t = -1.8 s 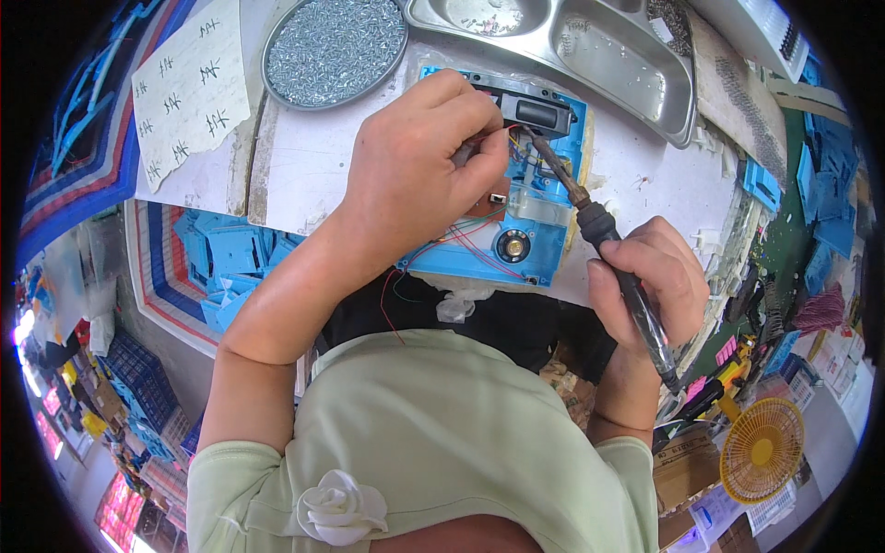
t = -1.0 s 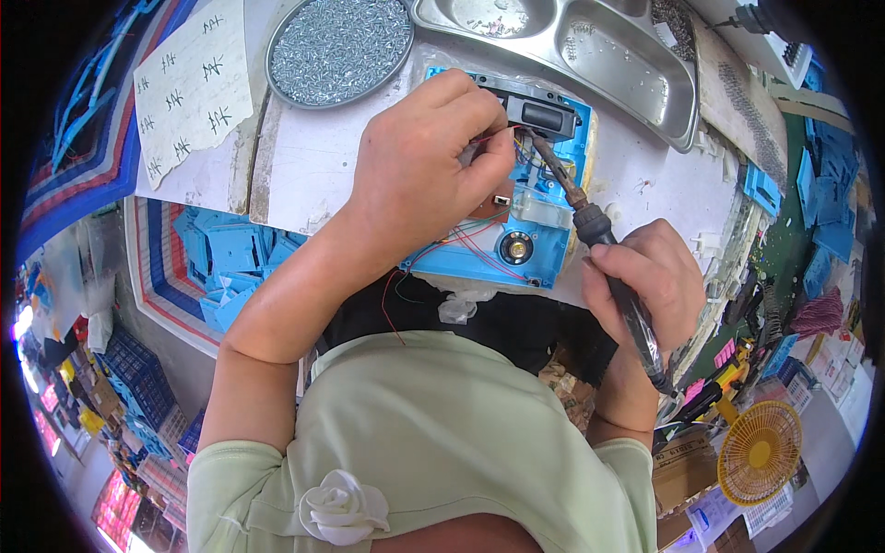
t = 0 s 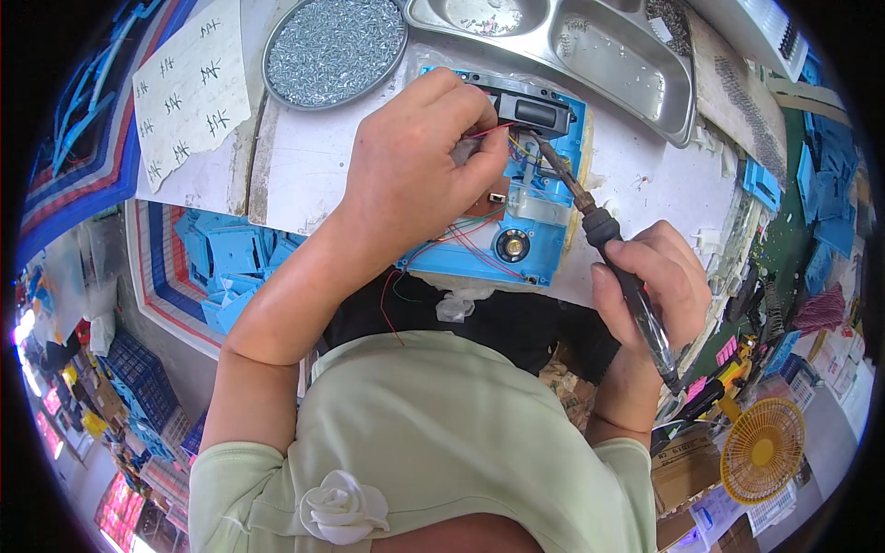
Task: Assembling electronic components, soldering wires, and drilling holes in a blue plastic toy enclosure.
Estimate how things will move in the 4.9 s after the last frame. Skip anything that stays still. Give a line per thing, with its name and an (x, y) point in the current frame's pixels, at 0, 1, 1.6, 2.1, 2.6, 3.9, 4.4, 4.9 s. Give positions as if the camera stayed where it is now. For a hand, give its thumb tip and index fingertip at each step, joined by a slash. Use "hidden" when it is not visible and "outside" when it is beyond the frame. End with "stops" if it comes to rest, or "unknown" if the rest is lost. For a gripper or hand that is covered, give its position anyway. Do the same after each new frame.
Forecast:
soldering iron: (614, 254) (645, 230) (591, 207) (622, 305) (610, 297) (643, 298) (630, 303) (615, 301)
left hand: (491, 135)/(482, 128) (524, 193)/(527, 184) (522, 200)/(529, 188) (495, 221)/(509, 213) (497, 223)/(507, 214) (496, 228)/(516, 220) (487, 227)/(508, 221) (488, 231)/(499, 222)
right hand: (591, 258)/(616, 244) (606, 245)/(656, 207) (576, 211)/(607, 171) (621, 314)/(633, 297) (600, 304)/(611, 284) (648, 312)/(663, 290) (625, 315)/(638, 291) (602, 306)/(616, 288)

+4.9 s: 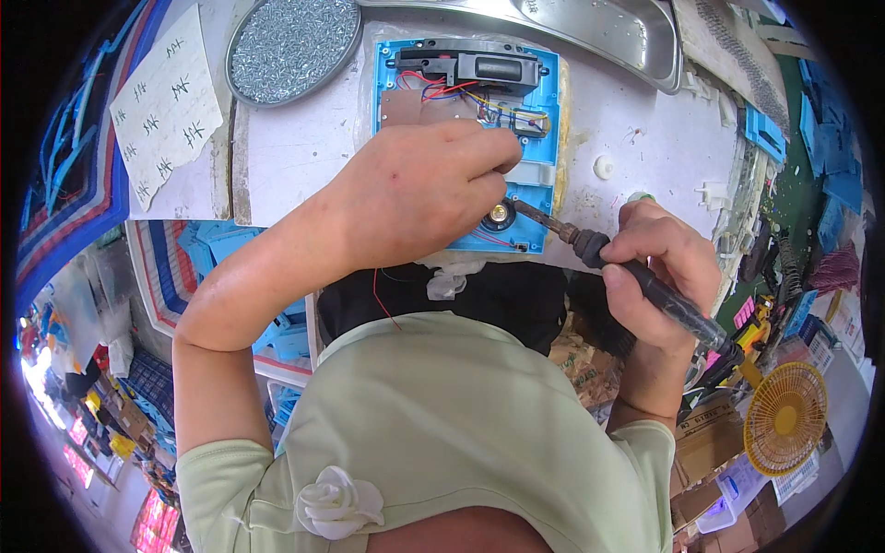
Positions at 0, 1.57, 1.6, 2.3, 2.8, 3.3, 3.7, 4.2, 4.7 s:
soldering iron: (617, 264) (794, 305) stops
blue plastic back cover: hidden hidden hidden hidden hidden hidden hidden (806, 119) (817, 147)
left hand: (471, 201)/(480, 190) (434, 179)/(464, 144) (436, 177)/(468, 147) (476, 143)/(508, 117) (483, 153)/(515, 126) (473, 160)/(499, 129) (471, 134)/(490, 100) (455, 143)/(490, 108) (479, 125)/(483, 101)
right hand: (601, 270)/(613, 249) (753, 293)/(751, 275) (737, 279)/(736, 261) (545, 125)/(564, 130) (548, 127)/(570, 133) (538, 138)/(551, 140) (687, 106)/(675, 102) (798, 135)/(802, 131) (796, 111)/(806, 123)

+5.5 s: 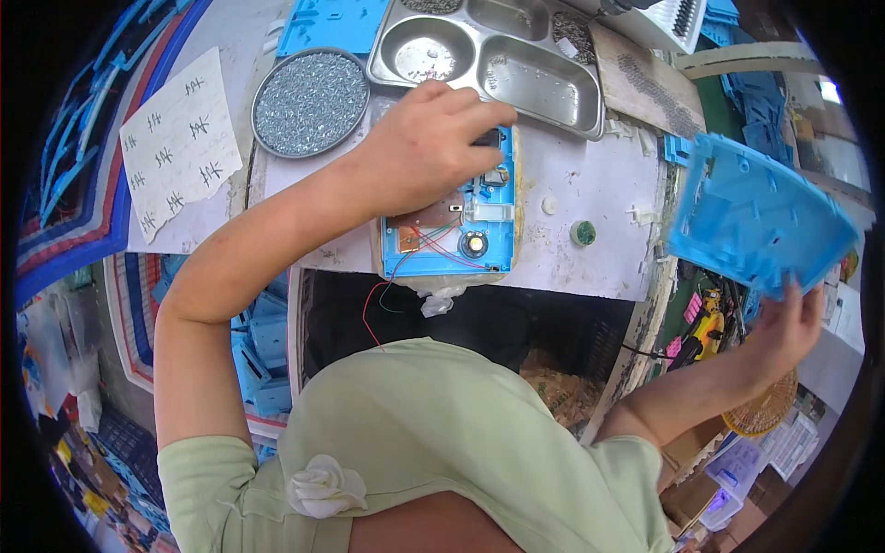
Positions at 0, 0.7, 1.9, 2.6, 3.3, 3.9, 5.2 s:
blue plastic back cover: (758, 216) (467, 185) (442, 193) stops
left hand: (480, 161)/(487, 150) (436, 186)/(402, 106) (369, 189)/(365, 156) (299, 106)/(290, 108) (289, 106)/(285, 103) (399, 147)/(380, 145) (485, 241)/(486, 230)
right hand: (794, 273)/(803, 263) (515, 235)/(549, 182) (503, 237)/(497, 189) (329, 86)/(339, 81) (497, 122)/(503, 120) (499, 127)/(520, 123) (532, 147)/(531, 141)

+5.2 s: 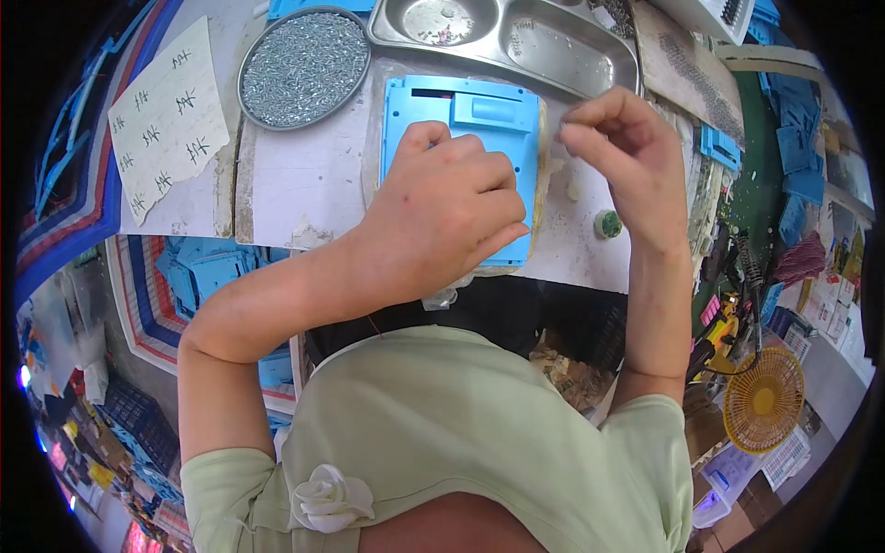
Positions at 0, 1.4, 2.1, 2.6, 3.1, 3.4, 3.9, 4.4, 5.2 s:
gray electric screwdriver: hidden hidden (760, 292) (768, 292) (716, 344) (688, 351) (672, 334) (677, 258) (690, 57)
left hand: (503, 230)/(505, 219) (316, 65)/(310, 56) (460, 219)/(455, 203) (466, 215)/(464, 203) (415, 180)/(388, 173) (468, 198)/(437, 190) (468, 205)/(450, 188) (471, 213)/(455, 190) (472, 224)/(451, 201)

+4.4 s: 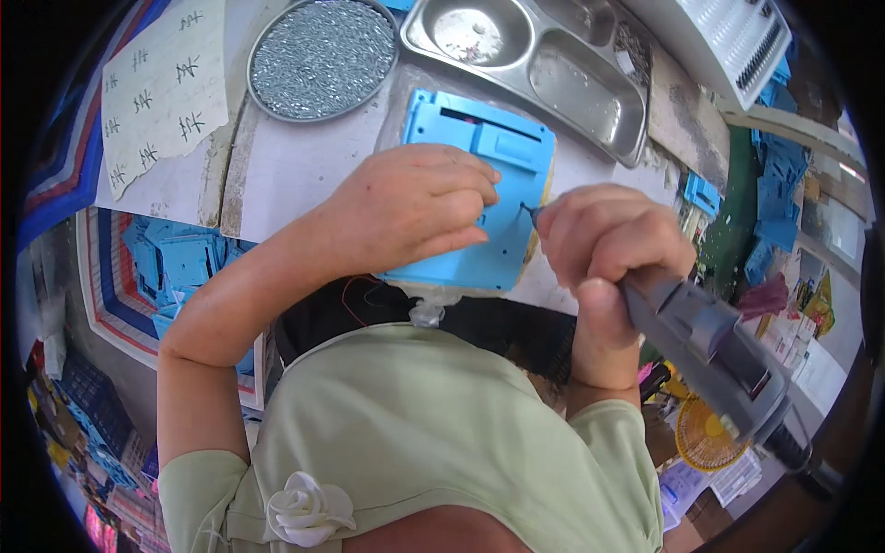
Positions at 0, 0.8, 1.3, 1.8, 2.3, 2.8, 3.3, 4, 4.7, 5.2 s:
gray electric screwdriver: (671, 321) (714, 137) (743, 262) (666, 80) (637, 48) (643, 104) (704, 275) (591, 401) (543, 353) (481, 443)
left hand: (474, 238)/(463, 215) (473, 249)/(457, 225) (457, 215)/(461, 204) (313, 79)/(307, 67) (324, 65)/(320, 61) (332, 61)/(325, 56) (398, 213)/(383, 199) (395, 266)/(383, 251) (380, 243)/(371, 231) (344, 240)/(346, 174)
right hand: (573, 289)/(607, 272) (620, 113)/(630, 111) (718, 411)/(721, 288) (572, 5)/outside (476, 4)/(480, 17) (437, 80)/(477, 66) (719, 417)/(726, 264) (523, 479)/(533, 366) (384, 358)/(419, 280) (396, 427)/(432, 360)

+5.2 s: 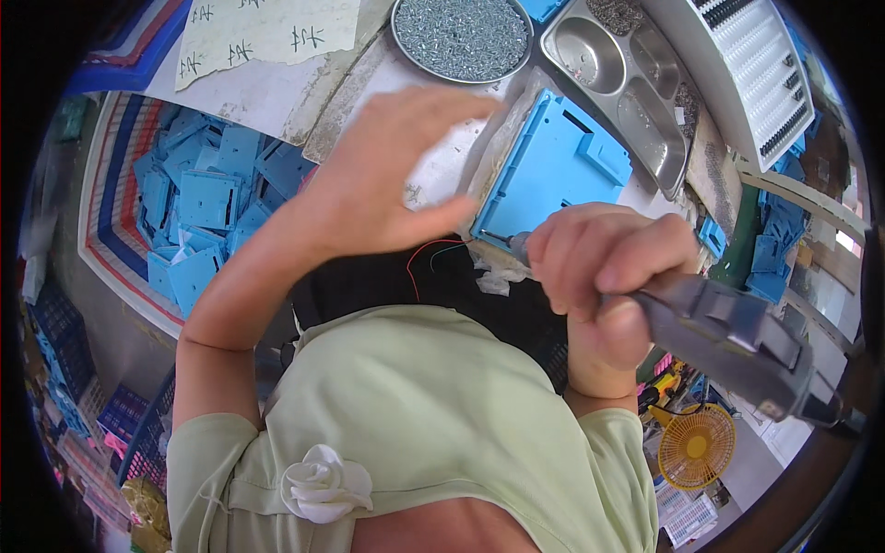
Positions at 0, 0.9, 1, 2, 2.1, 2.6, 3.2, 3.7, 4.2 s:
blue enclosure with circuit board and speaker: (549, 184) (549, 188) (548, 189) (184, 250) hidden hidden hidden hidden hidden
blue plastic back cover: (552, 181) (552, 185) (551, 186) (183, 245) hidden hidden hidden hidden hidden
gray electric screwdriver: (684, 315) (734, 268) (731, 265) (784, 258) (792, 260) (797, 275) (779, 160) stops
blue enclosure with brown circuit board: hidden hidden hidden hidden hidden hidden (589, 150) (568, 189) (591, 197)
left hand: (457, 192)/(497, 130) (542, 215)/(572, 202) (542, 215)/(572, 202) (180, 256)/(169, 260) (191, 157)/(167, 145) unknown
right hand: (595, 326)/(614, 277) (724, 236)/(712, 229) (714, 222)/(702, 220) (778, 238)/(768, 218) (781, 238)/(771, 219) (785, 259)/(791, 238) (644, 179)/(608, 127) (586, 210)/(593, 204) (605, 323)/(651, 269)

